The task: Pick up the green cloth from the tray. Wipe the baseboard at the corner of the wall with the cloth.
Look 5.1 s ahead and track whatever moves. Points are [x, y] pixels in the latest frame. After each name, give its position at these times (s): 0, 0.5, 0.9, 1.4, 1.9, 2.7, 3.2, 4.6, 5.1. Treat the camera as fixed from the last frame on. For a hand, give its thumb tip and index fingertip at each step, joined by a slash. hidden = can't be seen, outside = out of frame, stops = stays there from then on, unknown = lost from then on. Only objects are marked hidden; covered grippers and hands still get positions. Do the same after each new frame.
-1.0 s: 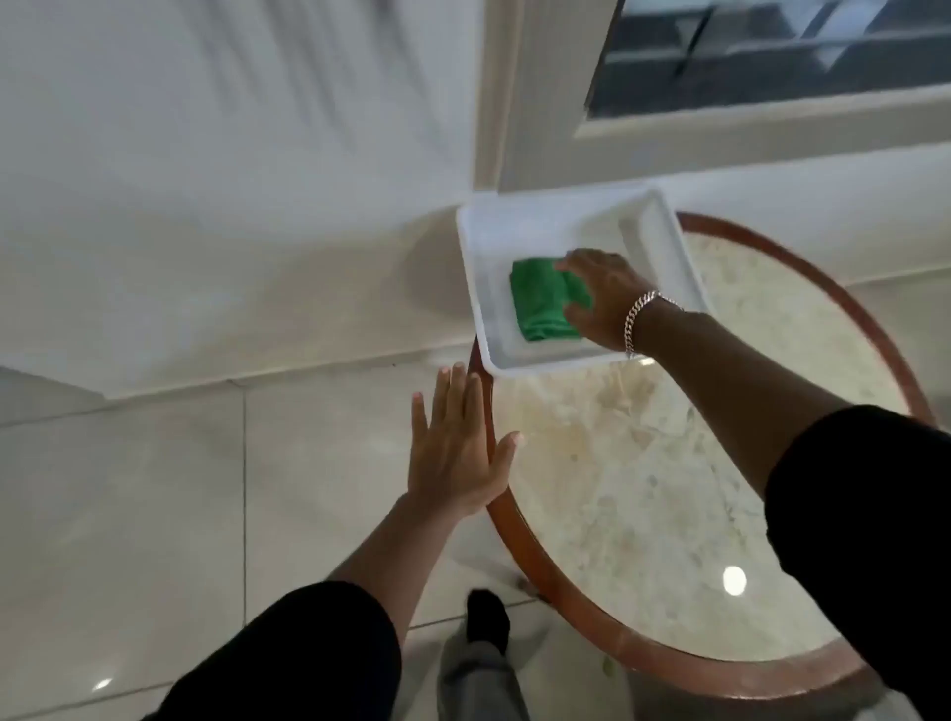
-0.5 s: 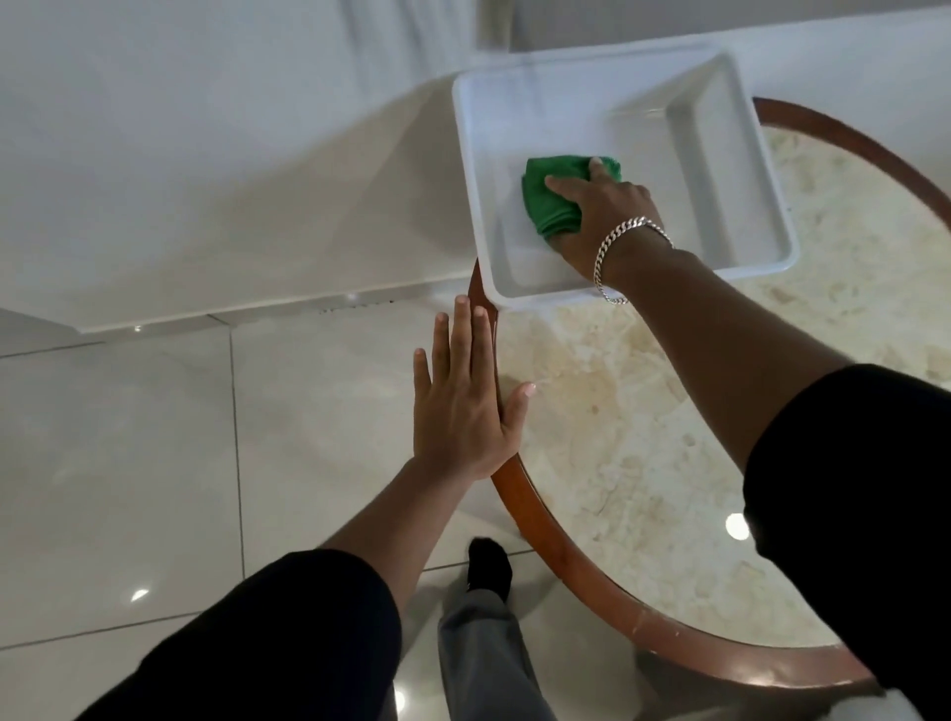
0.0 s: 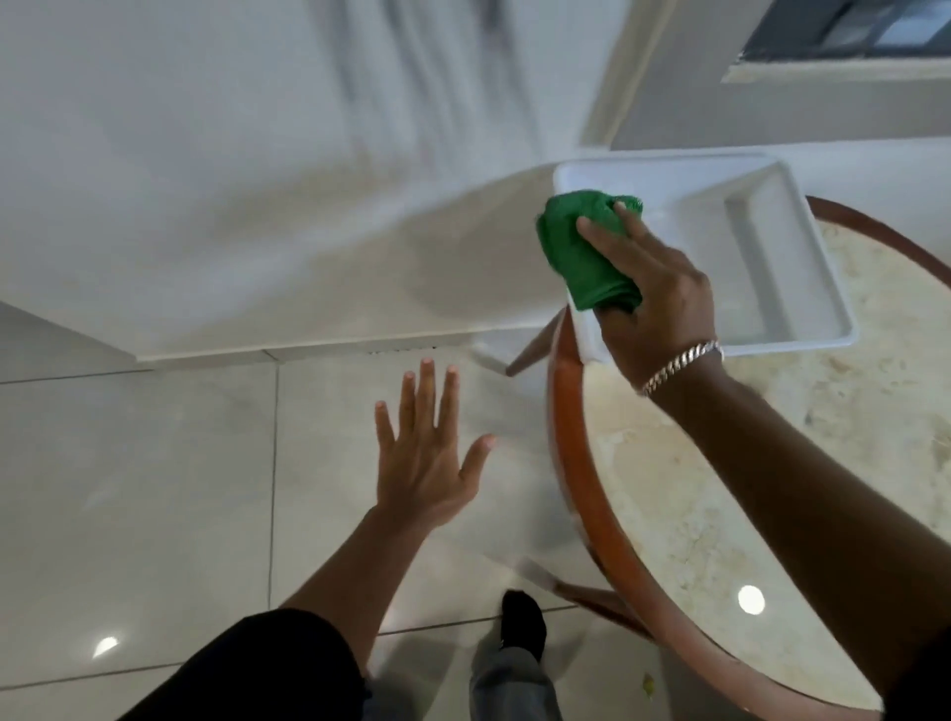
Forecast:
green cloth: [591, 248] [382, 413] [403, 380] [405, 375] [381, 365] [448, 357] [445, 357] [379, 363] [433, 357]
left hand: [487, 435]/[449, 372] [325, 447]/[300, 403] [347, 429]/[328, 397] [351, 417]/[333, 388] [350, 414]/[330, 386] [347, 412]/[329, 383] stops
right hand: [602, 293]/[585, 221] [389, 440]/[376, 400] [409, 394]/[404, 368] [394, 383]/[401, 365] [374, 377]/[377, 361] [442, 366]/[451, 352] [442, 367]/[447, 349] [375, 368]/[385, 357] [431, 362]/[440, 352]

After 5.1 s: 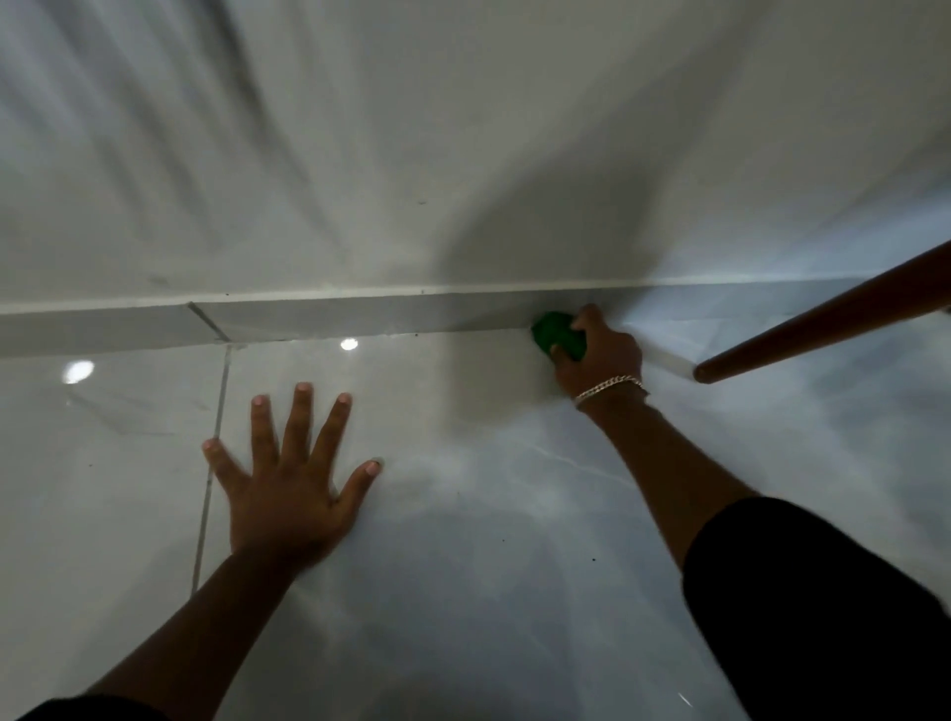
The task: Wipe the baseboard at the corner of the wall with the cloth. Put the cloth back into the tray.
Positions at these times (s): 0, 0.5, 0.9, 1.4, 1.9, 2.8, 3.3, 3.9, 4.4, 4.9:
green cloth: [563, 336] [511, 340] [425, 339] [527, 341] [422, 350] [542, 338] [488, 340] [405, 341] [303, 432] hidden
left hand: [369, 466]/[336, 398] [375, 458]/[344, 389] [378, 455]/[343, 387] [343, 479]/[309, 410] [344, 478]/[308, 413] [343, 477]/[307, 411] [344, 481]/[308, 411] [354, 463]/[314, 397] [191, 357]/[302, 384] unknown
right hand: [557, 347]/[576, 328] [514, 352]/[526, 322] [427, 354]/[432, 331] [519, 348]/[540, 332] [423, 363]/[433, 337] [520, 354]/[551, 339] [493, 363]/[496, 352] [387, 369]/[386, 363] [280, 431]/[296, 386] unknown

